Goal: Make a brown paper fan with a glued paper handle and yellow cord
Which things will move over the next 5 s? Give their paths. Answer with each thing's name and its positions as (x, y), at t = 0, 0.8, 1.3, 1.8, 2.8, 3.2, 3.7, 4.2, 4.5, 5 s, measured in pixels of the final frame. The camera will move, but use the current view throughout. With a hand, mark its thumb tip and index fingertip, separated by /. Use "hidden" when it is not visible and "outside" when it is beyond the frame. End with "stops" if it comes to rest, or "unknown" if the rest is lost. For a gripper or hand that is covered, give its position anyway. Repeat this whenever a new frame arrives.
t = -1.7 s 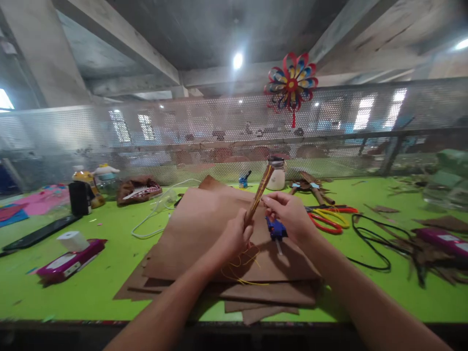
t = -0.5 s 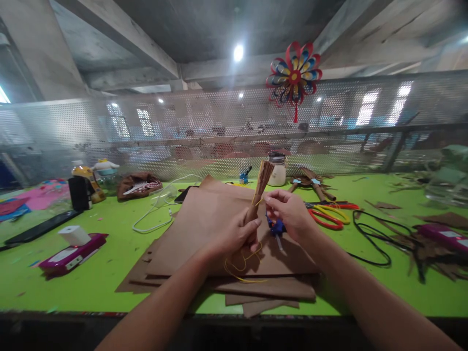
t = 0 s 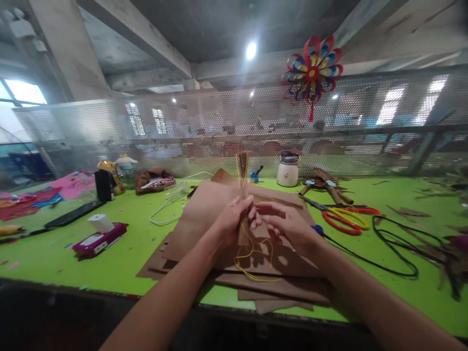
brown paper fan with yellow cord: (244, 195) (232, 195) (227, 196) (231, 195) (226, 196) (236, 193) (235, 197) (237, 195) (231, 197) (228, 192)
left hand: (253, 197)/(253, 215) (243, 193)/(244, 203) (239, 191)/(236, 203) (241, 190)/(241, 201) (229, 188)/(235, 191) (238, 191)/(244, 197) (238, 192)/(244, 197) (237, 192)/(244, 197) (230, 188)/(237, 191) (227, 188)/(234, 183)
right hand: (264, 219)/(257, 210) (249, 234)/(261, 251) (249, 228)/(252, 243) (241, 239)/(239, 254) (250, 238)/(246, 244) (253, 233)/(253, 247) (253, 235)/(255, 247) (249, 227)/(253, 246) (256, 223)/(259, 242) (270, 206)/(270, 204)

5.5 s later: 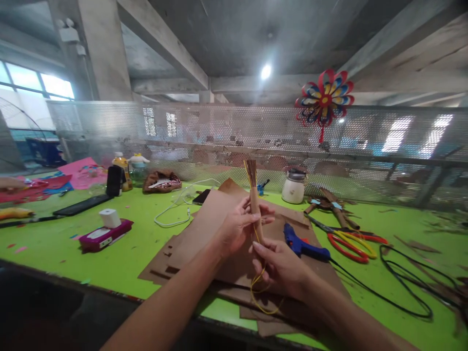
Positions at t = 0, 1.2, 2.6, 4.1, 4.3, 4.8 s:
brown paper fan with yellow cord: (255, 205) (250, 205) (251, 201) (256, 207) (256, 208) (245, 196)
left hand: (262, 217)/(261, 201) (257, 205)/(258, 206) (257, 204)/(256, 205) (254, 204)/(262, 203) (261, 210)/(263, 204) (252, 203)/(251, 199)
right hand: (255, 243)/(251, 253) (253, 245)/(256, 256) (260, 243)/(248, 249) (256, 241)/(252, 252) (255, 241)/(252, 252) (248, 264)/(255, 278)

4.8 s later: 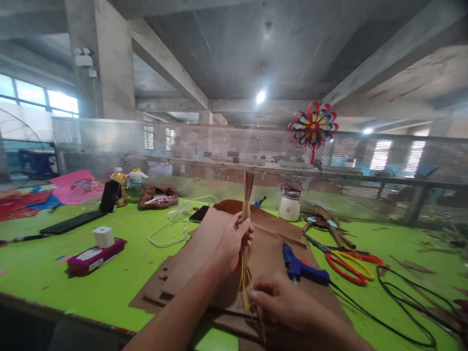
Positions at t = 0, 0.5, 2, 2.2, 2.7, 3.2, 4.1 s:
brown paper fan with yellow cord: (246, 214) (261, 214) (279, 226) (279, 225) (278, 226) (278, 224) (252, 215)
left hand: (252, 221)/(251, 218) (258, 232)/(257, 217) (260, 237)/(269, 223) (259, 237)/(268, 224) (257, 237)/(268, 225) (262, 239)/(269, 226) (260, 226)/(258, 222)
right hand: (249, 287)/(256, 303) (274, 242)/(277, 248) (300, 226)/(301, 230) (305, 222)/(308, 226) (313, 220)/(316, 223) (315, 218)/(315, 220) (261, 255)/(259, 257)

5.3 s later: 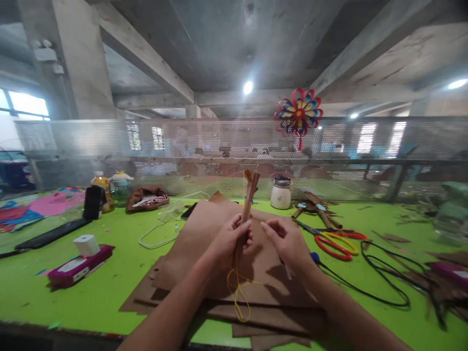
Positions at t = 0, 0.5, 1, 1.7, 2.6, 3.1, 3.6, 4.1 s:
brown paper fan with yellow cord: (246, 211) (276, 222) (281, 226) (276, 219) (269, 224) (267, 221) (274, 218) (264, 209)
left hand: (253, 223)/(252, 219) (273, 242)/(271, 237) (273, 247)/(269, 253) (266, 236)/(266, 237) (263, 235)/(264, 244) (267, 240)/(262, 245) (269, 244)/(273, 248) (257, 226)/(264, 232)
right hand: (262, 227)/(264, 231) (286, 201)/(282, 204) (305, 198)/(296, 207) (296, 203)/(295, 211) (273, 235)/(269, 242) (270, 237)/(264, 234) (302, 201)/(294, 206) (286, 220)/(285, 215)

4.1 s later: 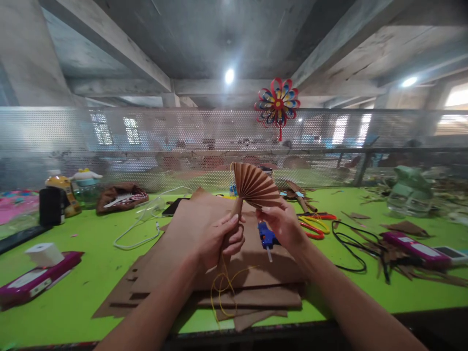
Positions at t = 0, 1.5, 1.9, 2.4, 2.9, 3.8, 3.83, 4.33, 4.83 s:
brown paper fan with yellow cord: (243, 201) (226, 198) (234, 201) (234, 200) stops
left hand: (237, 218)/(244, 223) (231, 215)/(236, 224) (236, 219)/(240, 230) (233, 218)/(239, 227) (235, 217)/(240, 227) (229, 213)/(236, 224) stops
right hand: (264, 210)/(263, 205) (246, 218)/(252, 229) (262, 194)/(260, 196) (261, 190)/(260, 188) (262, 195)/(262, 189) (242, 216)/(244, 215) (242, 216)/(244, 215) (249, 209)/(250, 212) (254, 207)/(253, 211)

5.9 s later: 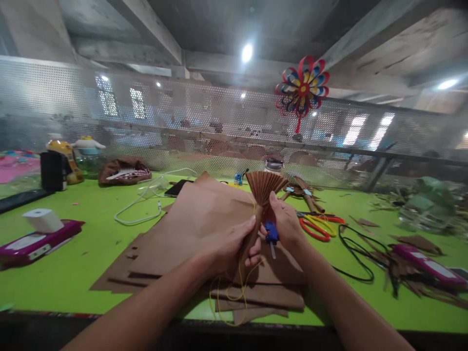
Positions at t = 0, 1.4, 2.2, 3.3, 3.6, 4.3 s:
brown paper fan with yellow cord: (260, 206) (224, 193) (215, 195) (223, 197) (222, 198) (220, 204)
red-handled scissors: (310, 222) (310, 222) (310, 222) (310, 222) (305, 218) (296, 209)
left hand: (253, 219)/(264, 235) (227, 197)/(233, 198) (219, 195)/(221, 199) (234, 200)/(230, 205) (229, 200)/(229, 206) (228, 201)/(225, 209)
right hand: (271, 197)/(265, 214) (231, 235)/(233, 248) outside (281, 192)/(280, 197) unknown

